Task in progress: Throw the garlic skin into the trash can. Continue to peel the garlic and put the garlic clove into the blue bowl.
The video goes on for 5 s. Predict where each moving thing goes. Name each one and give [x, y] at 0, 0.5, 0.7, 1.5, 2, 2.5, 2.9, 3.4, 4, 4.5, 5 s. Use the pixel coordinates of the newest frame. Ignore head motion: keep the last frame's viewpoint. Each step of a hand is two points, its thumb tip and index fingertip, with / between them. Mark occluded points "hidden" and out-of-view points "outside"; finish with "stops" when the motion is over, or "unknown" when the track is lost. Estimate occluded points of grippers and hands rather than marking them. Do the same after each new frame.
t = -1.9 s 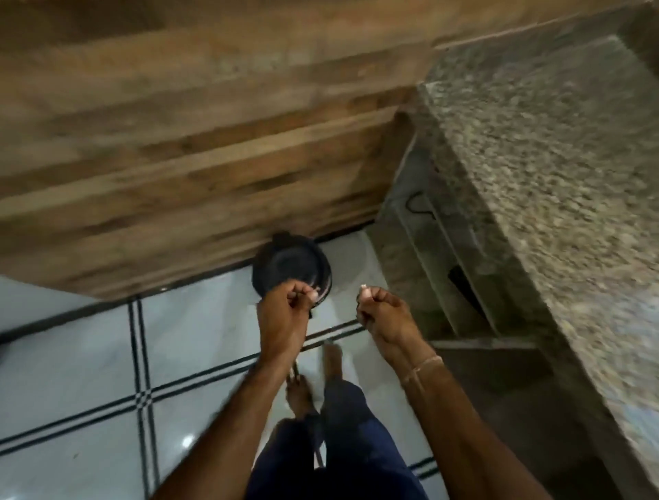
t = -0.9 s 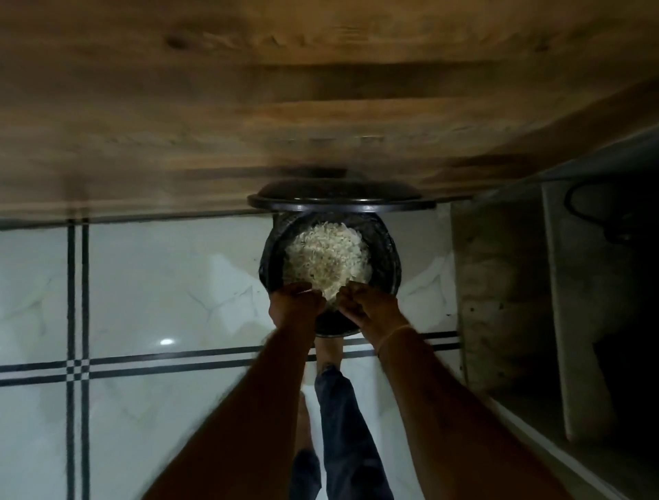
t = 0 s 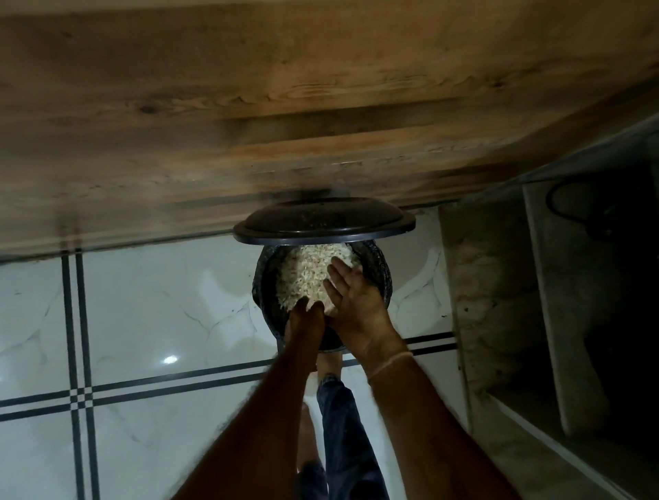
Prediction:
left hand: [318, 291]/[312, 289] [376, 394]/[349, 341] outside unknown
right hand: [363, 301]/[358, 271] [448, 398]/[418, 379] outside unknown

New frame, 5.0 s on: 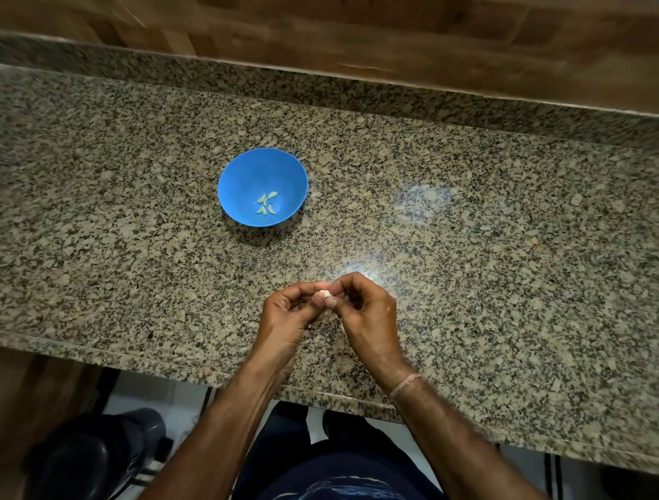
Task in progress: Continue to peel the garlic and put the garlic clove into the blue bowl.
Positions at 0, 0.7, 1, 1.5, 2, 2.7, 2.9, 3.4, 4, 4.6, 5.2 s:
garlic bulb piece with stem: [324, 295] [323, 291] [306, 278] [303, 268] stops
garlic clove: hidden hidden [336, 301] [342, 327] [338, 330] [331, 326] [327, 318] [331, 319] [302, 298] [320, 322] [323, 323]
left hand: [328, 297]/[329, 287] [323, 291]/[323, 285] [311, 278]/[309, 268] [313, 313]/[301, 285] [313, 322]/[302, 312] [311, 320]/[305, 315] [322, 314]/[325, 316] [329, 317]/[330, 319] [303, 299]/[305, 301] [320, 318]/[324, 328] [316, 311]/[319, 323]
right hand: [323, 296]/[333, 294] [326, 289]/[325, 288] [334, 299]/[337, 296] [341, 328]/[342, 324] [341, 329]/[337, 329] [338, 323]/[331, 324] [329, 322]/[329, 319] [330, 322]/[334, 317] [335, 285]/[330, 270] [320, 325]/[323, 322] [327, 321]/[327, 328]

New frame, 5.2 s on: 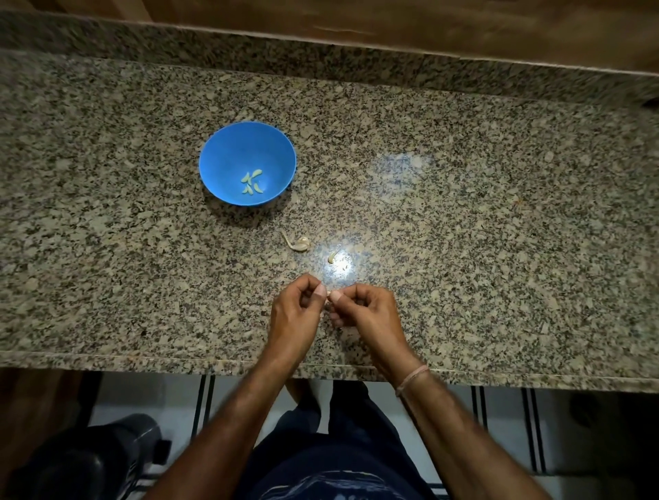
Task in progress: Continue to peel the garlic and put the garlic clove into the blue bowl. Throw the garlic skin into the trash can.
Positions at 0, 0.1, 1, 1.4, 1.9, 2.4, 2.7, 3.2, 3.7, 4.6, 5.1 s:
garlic clove: [328, 296] [329, 296] [325, 294] [319, 286] [329, 292] [335, 293] [321, 290] [282, 283] [265, 274] [265, 274] hidden
garlic skin scraps: hidden hidden hidden hidden hidden hidden [346, 290] [333, 293] [356, 297] [314, 293] [257, 322]
left hand: [320, 286]/[325, 297] [321, 287]/[324, 298] [315, 282]/[323, 300] [316, 281]/[323, 292] [321, 285]/[334, 297] [325, 293]/[324, 293] [326, 295]/[322, 288] [282, 282]/[280, 281] [336, 305]/[330, 299] [287, 306]/[284, 311] [233, 342]/[231, 348]
right hand: [334, 294]/[334, 301] [336, 292]/[334, 304] [335, 295]/[331, 297] [341, 299]/[339, 297] [337, 291]/[336, 291] [347, 286]/[347, 298] [348, 285]/[351, 299] [333, 294]/[332, 288] [358, 302]/[361, 281] [314, 292]/[310, 287] [262, 319]/[261, 329]

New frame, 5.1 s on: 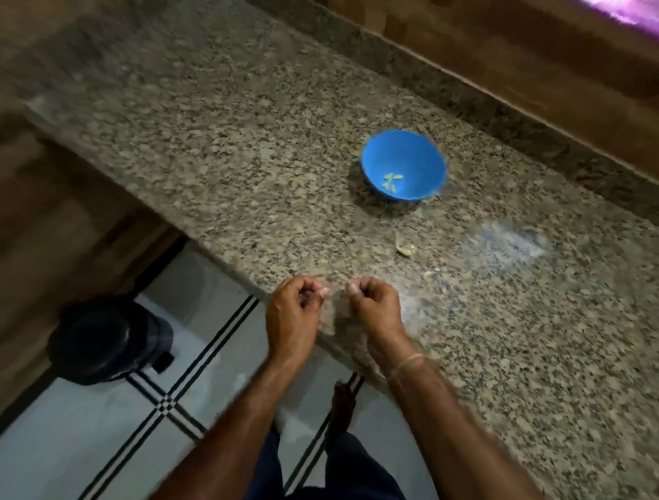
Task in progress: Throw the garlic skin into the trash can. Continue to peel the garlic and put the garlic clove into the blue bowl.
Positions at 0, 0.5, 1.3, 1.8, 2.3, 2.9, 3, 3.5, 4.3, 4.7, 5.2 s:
garlic clove: hidden hidden hidden hidden hidden hidden hidden [361, 255] [397, 192] stops
garlic clove: [429, 274] hidden hidden hidden hidden hidden hidden hidden [436, 265] [427, 282] [422, 297]
garlic skin scraps: [350, 287] [41, 337] [69, 346] hidden hidden hidden hidden hidden hidden hidden hidden
left hand: [324, 290]/[321, 293] [8, 371]/[2, 378] [50, 368]/[52, 373] [77, 335]/[86, 335] [23, 341]/[22, 331] [238, 295]/[237, 268] [288, 293]/[287, 269] [365, 256]/[366, 253] [405, 272]/[409, 258] [422, 279]/[419, 278] [415, 297]/[415, 299]
right hand: [353, 287]/[349, 294] [53, 340]/[44, 343] [72, 351]/[68, 350] [87, 328]/[89, 337] [31, 311]/[25, 315] [263, 296]/[264, 284] [313, 295]/[314, 283] [403, 278]/[428, 254] [434, 281]/[437, 264] [432, 280]/[432, 280] [428, 298]/[428, 300]

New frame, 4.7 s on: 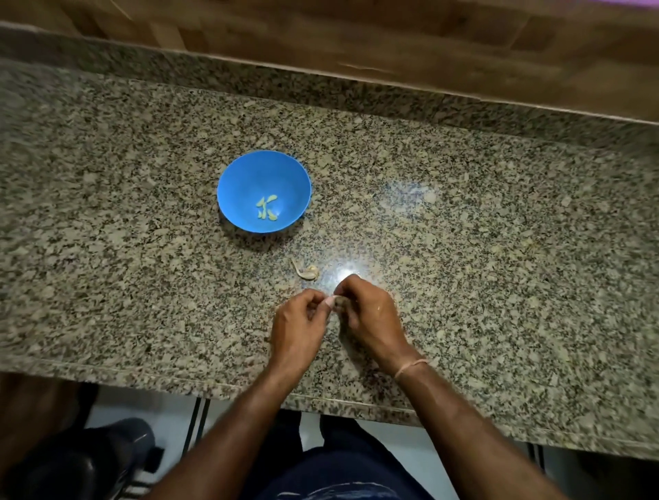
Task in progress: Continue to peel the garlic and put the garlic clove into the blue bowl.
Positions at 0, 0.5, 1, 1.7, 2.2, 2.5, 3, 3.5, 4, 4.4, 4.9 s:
garlic clove: [336, 300] [337, 320] [345, 320] [339, 322] [339, 323] [345, 321] [347, 327] [344, 326] [344, 327] [337, 329] [334, 328]
left hand: [330, 299]/[328, 298] [332, 319]/[332, 321] [326, 322]/[322, 316] [332, 317]/[333, 322] [329, 321]/[338, 322] [336, 319]/[336, 324] [342, 326]/[339, 322] [336, 325]/[335, 325] [336, 324]/[334, 323] [330, 329]/[332, 329] [324, 328]/[327, 324]
right hand: [340, 295]/[339, 297] [340, 320]/[342, 320] [347, 318]/[352, 323] [345, 321]/[346, 327] [346, 320]/[347, 324] [351, 316]/[348, 328] [351, 320]/[359, 337] [351, 315]/[357, 334] [349, 314]/[358, 336] [346, 316]/[354, 333] [345, 320]/[350, 332]

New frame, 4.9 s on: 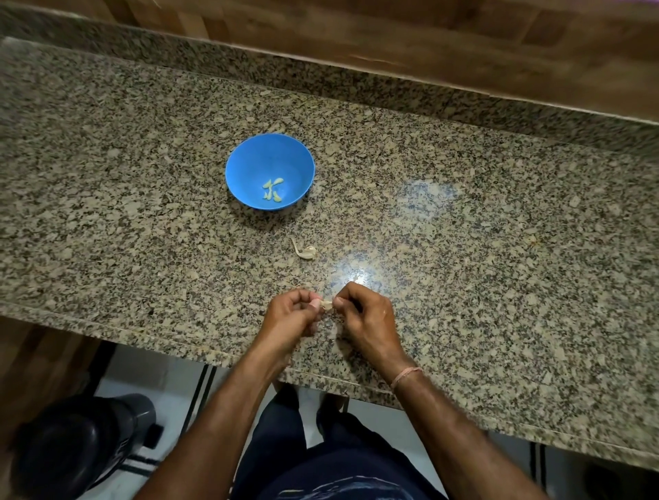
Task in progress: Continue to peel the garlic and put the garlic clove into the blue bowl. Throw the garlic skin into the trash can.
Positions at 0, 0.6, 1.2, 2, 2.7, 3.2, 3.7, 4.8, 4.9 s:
garlic clove: [325, 304] [320, 296] [307, 288] [293, 288] [281, 288] hidden hidden hidden hidden
garlic skin scraps: hidden [333, 292] [325, 291] [311, 295] [263, 316] outside outside hidden hidden
left hand: [317, 305]/[320, 302] [313, 291]/[314, 292] [304, 289]/[303, 282] [306, 299]/[306, 295] [259, 318]/[256, 321] outside outside [25, 477]/[38, 474] outside/[4, 490]
right hand: [337, 298]/[341, 310] [331, 298]/[329, 283] [329, 287]/[329, 286] [326, 290]/[325, 260] [292, 303]/[287, 312] [19, 477]/outside outside outside outside

